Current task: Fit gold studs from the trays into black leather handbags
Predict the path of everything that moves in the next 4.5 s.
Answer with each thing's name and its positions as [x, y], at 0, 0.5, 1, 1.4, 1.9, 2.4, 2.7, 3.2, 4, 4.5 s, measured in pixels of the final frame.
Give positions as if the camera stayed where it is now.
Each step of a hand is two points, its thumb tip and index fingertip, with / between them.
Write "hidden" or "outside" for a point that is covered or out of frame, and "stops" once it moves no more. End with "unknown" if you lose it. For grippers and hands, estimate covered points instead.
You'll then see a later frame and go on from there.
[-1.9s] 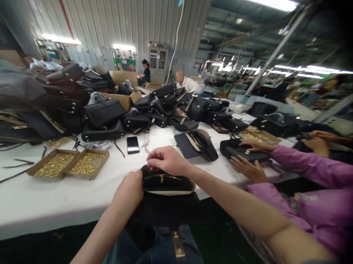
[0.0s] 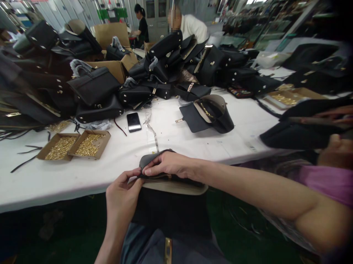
black leather handbag with gold clasp: [171, 192] [173, 194] [172, 192] [171, 196] [174, 203] [176, 204] [177, 201] [178, 201] [180, 201] [181, 200]
small gold stud: hidden hidden hidden hidden hidden hidden hidden [149, 182] [157, 177] [158, 178]
left hand: [144, 175]/[140, 171] [143, 179]/[141, 179] [144, 181]/[141, 182] [143, 180]/[140, 179] [145, 185]/[145, 175] [144, 182]/[146, 174] [147, 182]/[146, 176] [149, 183]/[143, 176] [153, 177]/[151, 172] [155, 179]/[151, 174]
right hand: [145, 175]/[144, 173] [147, 179]/[146, 174] [146, 180]/[145, 174] [147, 184]/[143, 181] [146, 181]/[146, 180] [151, 186]/[150, 181] [153, 184]/[152, 182] [156, 184]/[154, 185] [165, 178]/[165, 178] [167, 179]/[165, 179]

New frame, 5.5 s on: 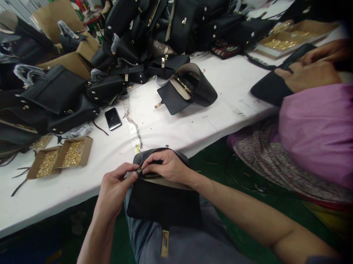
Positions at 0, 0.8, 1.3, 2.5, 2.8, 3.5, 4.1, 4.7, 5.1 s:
black leather handbag with gold clasp: [164, 189] [160, 191] [162, 184] [163, 197] [162, 199] [160, 198] [163, 195] [162, 162] [159, 162]
left hand: [139, 172]/[140, 167] [137, 171]/[140, 165] [134, 158]/[138, 154] [133, 166]/[138, 163] [133, 167]/[137, 164] [135, 163]/[139, 161] [138, 162]/[142, 158] [129, 148]/[131, 148] [134, 144]/[133, 145]
right hand: [144, 170]/[142, 169] [140, 168]/[141, 166] [138, 155]/[143, 154] [143, 168]/[137, 162] [144, 170]/[138, 164] [143, 163]/[136, 158] [148, 159]/[139, 154] [137, 144]/[123, 141] [137, 142]/[126, 141]

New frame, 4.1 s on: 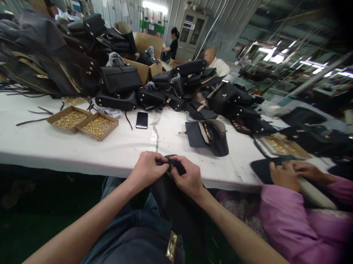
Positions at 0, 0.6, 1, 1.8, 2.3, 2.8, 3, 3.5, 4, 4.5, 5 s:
black leather handbag with gold clasp: [178, 202] [186, 176] [180, 174] [185, 176] [184, 176] [185, 175] [185, 175] [185, 174] stops
left hand: [167, 164]/[171, 163] [163, 150]/[164, 151] [164, 149]/[162, 150] [163, 149]/[161, 153] [162, 148]/[161, 150] [164, 148]/[163, 148] [165, 147]/[162, 151] [164, 150]/[162, 153] [163, 149]/[163, 152] [163, 149]/[164, 152] [161, 151]/[156, 156]
right hand: [174, 167]/[171, 159] [171, 151]/[164, 143] [169, 149]/[163, 144] [170, 150]/[164, 145] [170, 150]/[166, 143] [170, 149]/[168, 143] [171, 150]/[168, 144] [170, 151]/[168, 145] [169, 151]/[169, 147] [168, 151]/[169, 146] [165, 153]/[166, 142]

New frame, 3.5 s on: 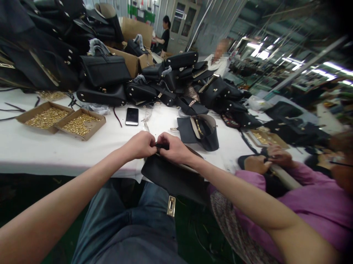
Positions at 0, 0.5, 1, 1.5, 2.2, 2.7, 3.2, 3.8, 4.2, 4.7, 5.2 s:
left hand: [154, 149]/[153, 152] [154, 148]/[153, 151] [154, 148]/[154, 151] [152, 150]/[146, 156] [153, 148]/[148, 155] [152, 149]/[147, 156] [152, 152]/[146, 159] [153, 154]/[154, 158] [152, 157]/[154, 159] [153, 154]/[149, 160] [152, 156]/[152, 159]
right hand: [161, 150]/[159, 144] [160, 149]/[160, 145] [159, 149]/[160, 144] [156, 151]/[156, 140] [160, 146]/[164, 155] [156, 149]/[158, 153] [156, 151]/[155, 155] stops

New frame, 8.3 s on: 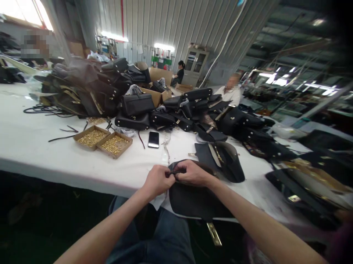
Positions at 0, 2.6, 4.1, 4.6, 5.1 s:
black leather handbag with gold clasp: [197, 192] hidden [189, 187] [186, 185] [184, 185]
right hand: [178, 176]/[174, 176] [100, 127]/[103, 126] [177, 171]/[174, 173] stops

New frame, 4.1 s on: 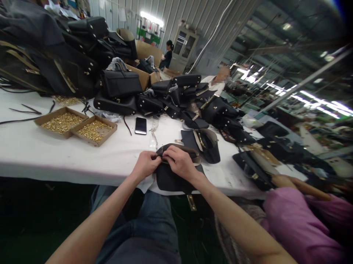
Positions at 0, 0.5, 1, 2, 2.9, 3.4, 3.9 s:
black leather handbag with gold clasp: [178, 171] [175, 169] [173, 169] [173, 171] [173, 172] [175, 175] [178, 178]
left hand: [160, 158]/[153, 164] [159, 158]/[154, 165] [160, 159]/[154, 165] [159, 159]/[155, 166] [159, 159]/[158, 167] [161, 161]/[161, 167] [164, 165]/[164, 164]
right hand: [167, 157]/[164, 159] [167, 157]/[163, 159] [165, 157]/[163, 159] [164, 158]/[163, 160] [164, 159]/[162, 156] [165, 162]/[162, 159] [167, 165]/[164, 165]

